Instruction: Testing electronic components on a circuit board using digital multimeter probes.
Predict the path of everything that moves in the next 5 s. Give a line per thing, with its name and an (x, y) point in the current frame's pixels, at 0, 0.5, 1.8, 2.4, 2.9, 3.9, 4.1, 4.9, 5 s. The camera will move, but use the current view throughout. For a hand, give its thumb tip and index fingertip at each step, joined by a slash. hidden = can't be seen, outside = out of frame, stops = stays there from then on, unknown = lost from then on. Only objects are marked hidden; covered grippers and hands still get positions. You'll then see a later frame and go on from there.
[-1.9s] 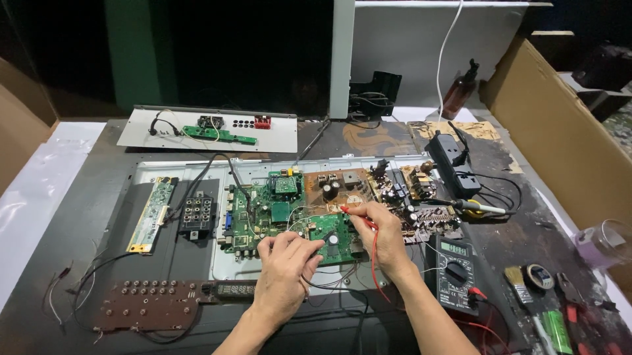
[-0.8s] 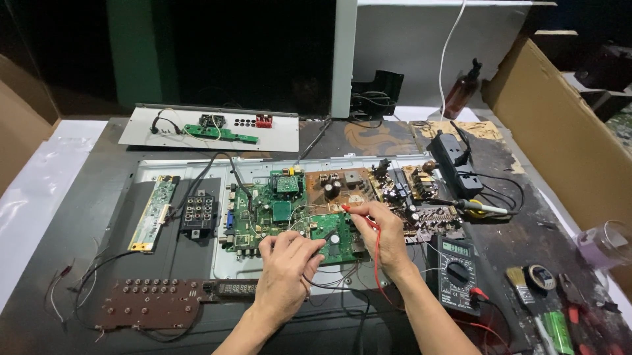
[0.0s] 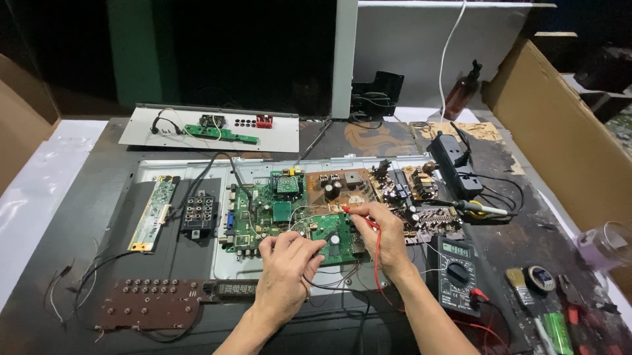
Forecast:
red multimeter probe: (358, 216) (358, 215) (358, 216) (359, 215) (359, 214) (366, 228) (363, 231) (357, 248) (357, 249)
right hand: (353, 217)/(348, 213) (353, 217)/(348, 213) (353, 217)/(348, 212) (352, 219)/(347, 209) (352, 217)/(348, 210) (363, 222)/(362, 228) (358, 224)/(358, 231) (349, 245)/(351, 248) (349, 245)/(350, 249)

